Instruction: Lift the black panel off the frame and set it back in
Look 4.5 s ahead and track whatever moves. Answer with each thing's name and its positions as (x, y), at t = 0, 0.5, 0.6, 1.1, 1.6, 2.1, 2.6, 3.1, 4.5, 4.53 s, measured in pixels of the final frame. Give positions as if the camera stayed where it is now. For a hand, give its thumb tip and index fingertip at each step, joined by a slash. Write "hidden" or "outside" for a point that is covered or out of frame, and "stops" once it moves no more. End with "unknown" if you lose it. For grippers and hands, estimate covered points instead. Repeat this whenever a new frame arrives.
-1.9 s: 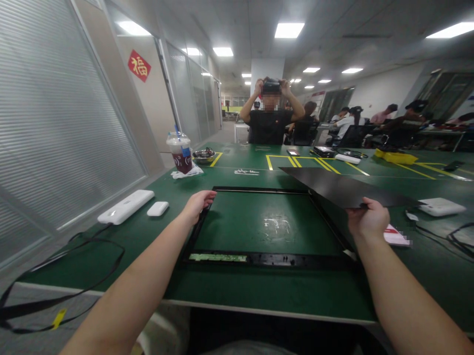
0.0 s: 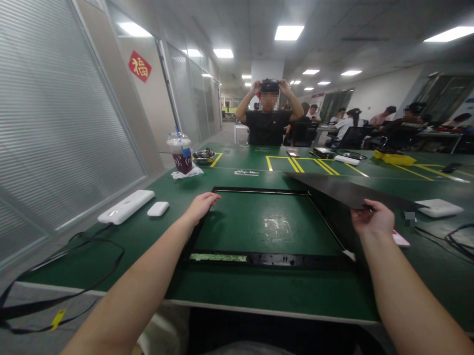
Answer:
black flat panel: (351, 192) (310, 197) (302, 198) (263, 203) (249, 208) (259, 210) (262, 212) stops
left hand: (219, 196)/(221, 198) (217, 190)/(218, 193) (215, 187)/(220, 192) (210, 190)/(211, 186) (201, 190)/(202, 189) (215, 196)/(206, 198) (219, 199)/(211, 200) (220, 201)/(212, 202) (221, 203)/(215, 200) (220, 203)/(215, 200)

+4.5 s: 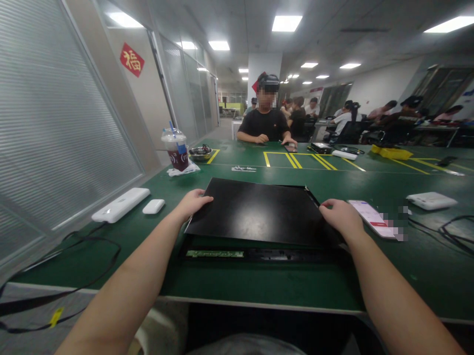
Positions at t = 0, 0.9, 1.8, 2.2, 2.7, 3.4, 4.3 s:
right hand: (322, 208)/(321, 209) (323, 207)/(321, 209) (322, 206)/(319, 207) (316, 212)/(319, 206) stops

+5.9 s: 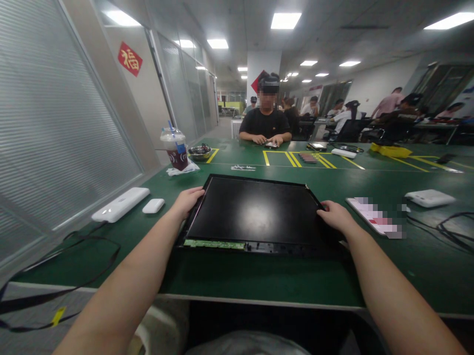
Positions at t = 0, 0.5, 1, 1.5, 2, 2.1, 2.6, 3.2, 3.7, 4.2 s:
black flat panel: (257, 209) (256, 208) (257, 206) (257, 209) (258, 209) (257, 209) (259, 207) (260, 205) (260, 205) (263, 202)
right hand: (318, 211)/(319, 205) (319, 211)/(319, 205) (320, 210)/(319, 205) (319, 211)/(319, 205) (318, 210)/(319, 205) (318, 210)/(318, 205) (316, 206)/(318, 202) (315, 206)/(317, 202) (315, 206)/(317, 202) (319, 200)/(319, 197)

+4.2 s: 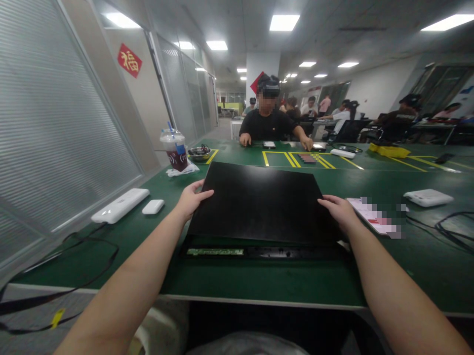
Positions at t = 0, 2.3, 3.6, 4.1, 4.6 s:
black flat panel: (263, 202) (353, 191) (320, 181) (270, 196) (252, 200)
left hand: (216, 192)/(212, 182) (211, 206)/(210, 197) (209, 191)/(207, 183) (204, 182)/(212, 184) (195, 179)/(203, 182)
right hand: (318, 200)/(318, 198) (357, 201)/(367, 198) (356, 192)/(360, 188) (330, 191)/(325, 182) (313, 207)/(309, 192)

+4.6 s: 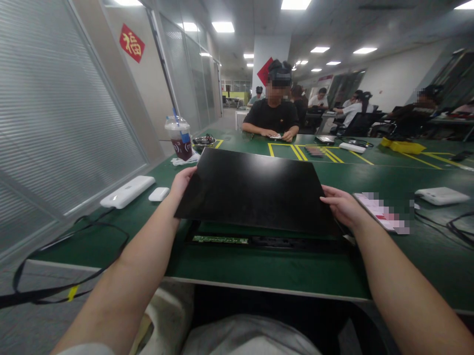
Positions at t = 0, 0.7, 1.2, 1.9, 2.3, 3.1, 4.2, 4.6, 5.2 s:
black flat panel: (256, 191) (256, 199) (261, 201) (265, 202) (264, 202) (265, 202) (264, 203) (266, 206) (265, 207)
left hand: (200, 168)/(207, 172) (209, 179)/(206, 181) (215, 184)/(211, 184) (220, 189)/(219, 188) (221, 190)/(220, 189) (218, 189)/(216, 181) (221, 191)/(216, 185) (220, 195)/(216, 190) (217, 198)/(214, 190)
right hand: (319, 201)/(316, 186) (327, 191)/(328, 188) (330, 191)/(329, 190) (327, 194)/(329, 191) (325, 194)/(326, 191) (327, 196)/(325, 194) (318, 206)/(319, 203) stops

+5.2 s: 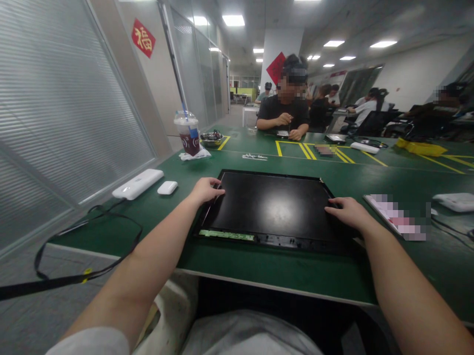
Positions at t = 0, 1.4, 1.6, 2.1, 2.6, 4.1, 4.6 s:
black flat panel: (272, 205) (271, 199) (270, 198) (270, 198) (271, 201) (276, 189) (283, 183)
left hand: (224, 194)/(221, 186) (222, 178)/(221, 174) (222, 176)/(223, 172) (226, 179)/(223, 174) (227, 180)/(224, 177) (220, 171)/(216, 165) (216, 171)/(215, 166)
right hand: (325, 208)/(326, 203) (327, 206)/(329, 201) (328, 206)/(329, 201) (327, 205)/(328, 201) (328, 205)/(328, 202) (338, 192)/(337, 186) (355, 182)/(334, 182)

